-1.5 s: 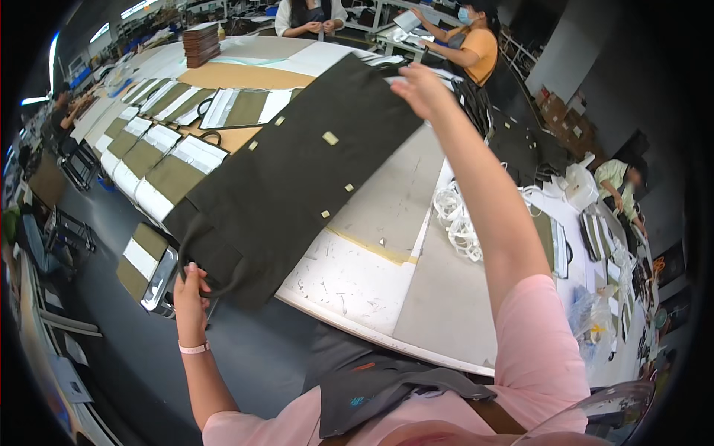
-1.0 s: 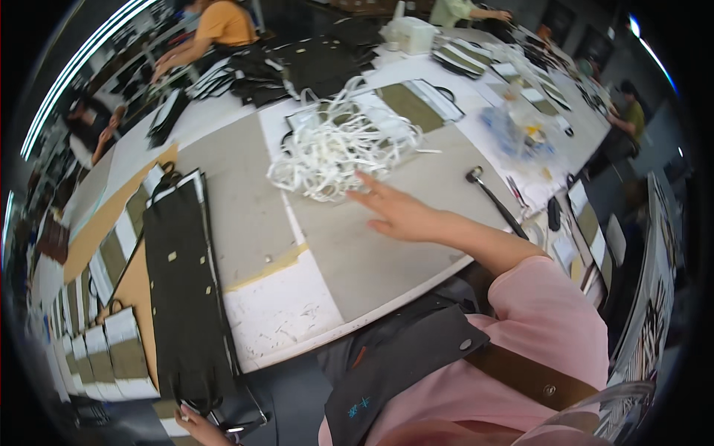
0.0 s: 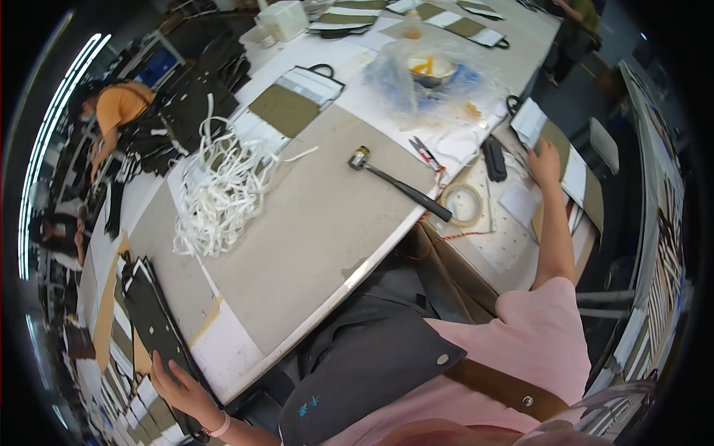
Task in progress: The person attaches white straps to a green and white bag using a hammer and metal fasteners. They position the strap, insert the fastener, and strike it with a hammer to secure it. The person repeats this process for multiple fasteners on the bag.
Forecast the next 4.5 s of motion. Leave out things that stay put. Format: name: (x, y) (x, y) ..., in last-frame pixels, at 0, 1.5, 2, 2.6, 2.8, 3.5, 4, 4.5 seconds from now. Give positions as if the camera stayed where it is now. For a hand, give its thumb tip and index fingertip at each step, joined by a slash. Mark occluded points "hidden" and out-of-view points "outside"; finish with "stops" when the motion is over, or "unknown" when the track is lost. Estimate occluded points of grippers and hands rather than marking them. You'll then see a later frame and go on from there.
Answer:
green and white bag panel with handles: (561, 165) (543, 67) (297, 302) (289, 302) (285, 311) stops
black-handled hammer: (396, 183) (396, 183) (396, 183) (394, 168) (398, 150) (403, 160) stops
left hand: (167, 364)/(154, 355) (202, 343)/(200, 331) (214, 378)/(212, 367) (222, 383)/(219, 376) (207, 387)/(198, 381) (235, 271)/(233, 258) (248, 225)/(236, 228) (264, 248)/(251, 225)

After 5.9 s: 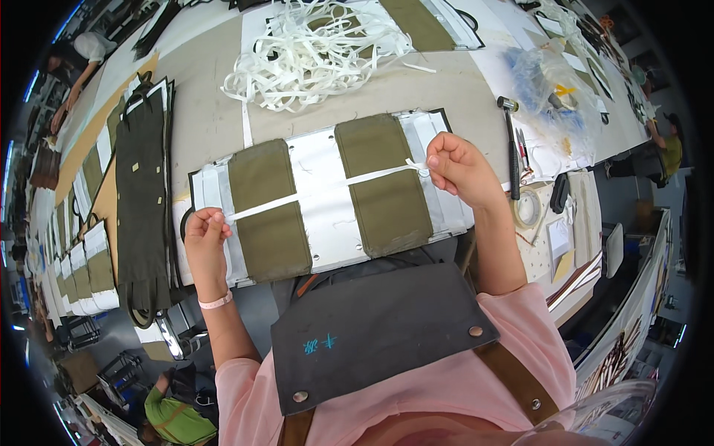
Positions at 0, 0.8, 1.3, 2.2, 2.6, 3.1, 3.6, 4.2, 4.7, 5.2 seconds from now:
white strap: (326, 190) (346, 166) (347, 183) (319, 190) (225, 204) (312, 158) (312, 160) (321, 163) (333, 165) (270, 180)
left hand: (219, 212)/(220, 210) (247, 183)/(244, 189) (242, 208)/(240, 214) (252, 224)/(247, 206) (242, 232)/(228, 207) (240, 229)/(223, 208) (239, 228)/(222, 202) (242, 229)/(227, 202) (256, 226)/(234, 198) (255, 224)/(231, 197)
right hand: (427, 155)/(430, 162) (451, 136)/(445, 132) (454, 157)/(452, 152) (268, 209)/(273, 208) (228, 198)/(236, 197) (229, 196)/(239, 196) (236, 194)/(236, 193) (259, 194)/(245, 191) (264, 197)/(250, 189) (294, 184)/(274, 179)

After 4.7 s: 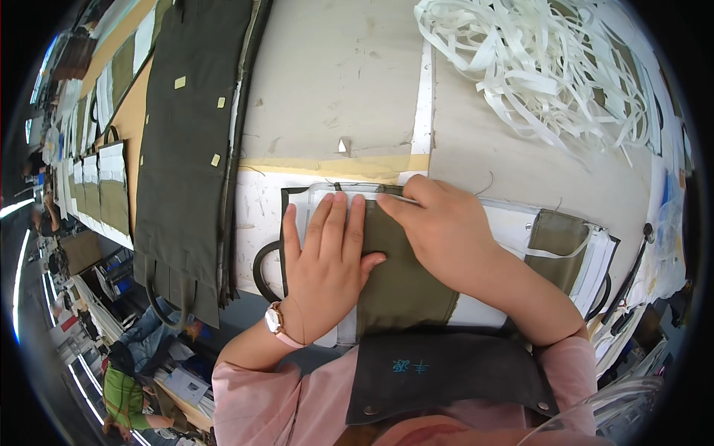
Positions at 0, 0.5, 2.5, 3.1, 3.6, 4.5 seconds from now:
white strap: (530, 252) (427, 202) (473, 208) (474, 203) (491, 209) (513, 211)
left hand: (377, 253)/(356, 200) (377, 252)/(351, 198) (409, 256)/(375, 195) (450, 266)/(433, 196) (453, 269)/(441, 195) (487, 266)/(508, 203)
right hand: (408, 223)/(389, 199) (457, 226)/(438, 209) (489, 211)/(502, 217) (484, 208)/(494, 211) (521, 215)/(534, 226) (551, 221)/(558, 232)

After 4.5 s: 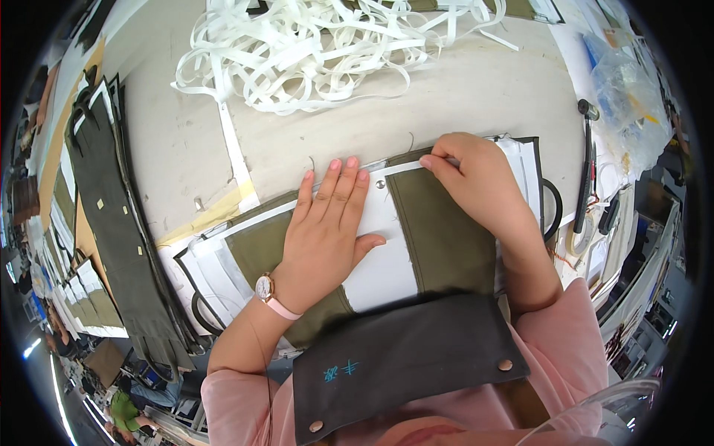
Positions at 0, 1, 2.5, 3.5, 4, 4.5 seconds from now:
white strap: (374, 175) (333, 190) (360, 181) (352, 182) (333, 179) (333, 179)
left hand: (379, 238)/(363, 172) (390, 201)/(392, 168) (437, 189)/(457, 154) (440, 184)/(472, 156) (425, 174)/(455, 151) (376, 202)/(398, 163)
right hand: (426, 162)/(445, 169) (451, 158)/(468, 161) (497, 146)/(509, 152) (507, 140)/(506, 136) (482, 169)/(484, 149) (473, 153)/(485, 130)

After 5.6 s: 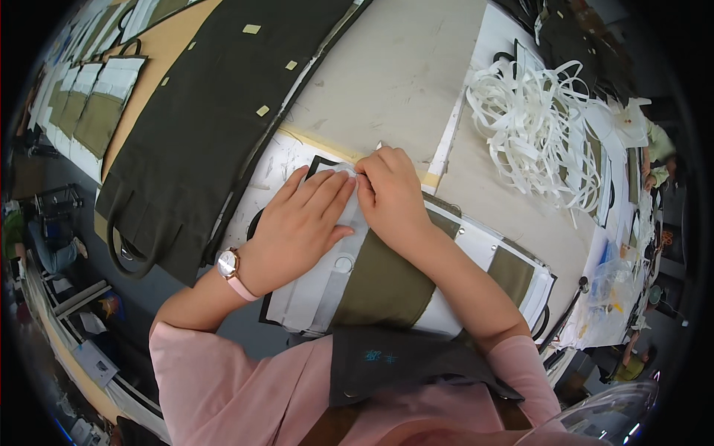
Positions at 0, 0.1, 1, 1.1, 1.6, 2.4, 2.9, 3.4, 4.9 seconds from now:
green and white bag panel with handles: (430, 262) (429, 263) (425, 266) (425, 266) (423, 265) (425, 270) (427, 277) (428, 280) (430, 287)
left hand: (343, 230)/(351, 183) (337, 224)/(345, 181) (331, 203)/(339, 172) (334, 208)/(338, 175) (344, 208)/(346, 171) (351, 212)/(348, 173) (352, 222)/(360, 187) (355, 215)/(358, 179) (374, 226)/(380, 195)
right hand: (361, 181)/(359, 172) (360, 183)/(355, 174) (355, 195)/(348, 182) (361, 193)/(357, 181) (365, 191)/(364, 181) (376, 199)/(366, 185) (385, 190)/(386, 182) (382, 210)/(381, 205) (399, 210)/(401, 205)

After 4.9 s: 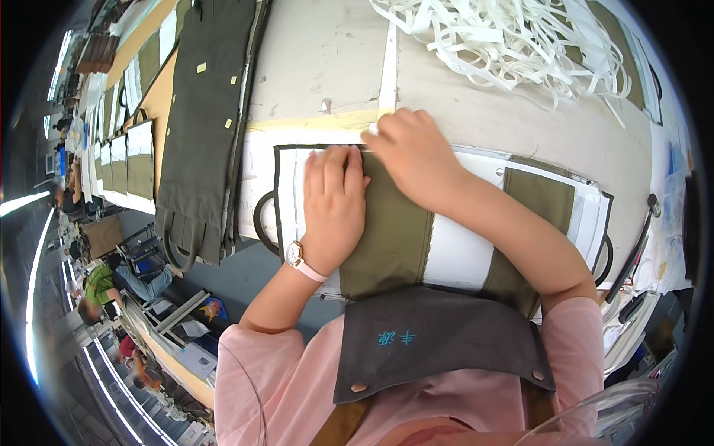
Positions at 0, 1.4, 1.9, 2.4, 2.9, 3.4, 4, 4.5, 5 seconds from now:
left hand: (362, 178)/(354, 147) (377, 196)/(365, 154) (381, 196)/(381, 154) (393, 197)/(396, 155) (393, 194)/(391, 156) (373, 189)/(364, 155) (362, 181)/(356, 149) (361, 180)/(336, 143) (377, 197)/(370, 162)
right hand: (379, 155)/(379, 150) (401, 160)/(398, 154) (422, 157)/(420, 149) (422, 157)/(416, 145) (405, 153)/(400, 145) (416, 178)/(404, 164) (404, 175)/(382, 156) (393, 171)/(380, 155) (395, 172)/(396, 166)

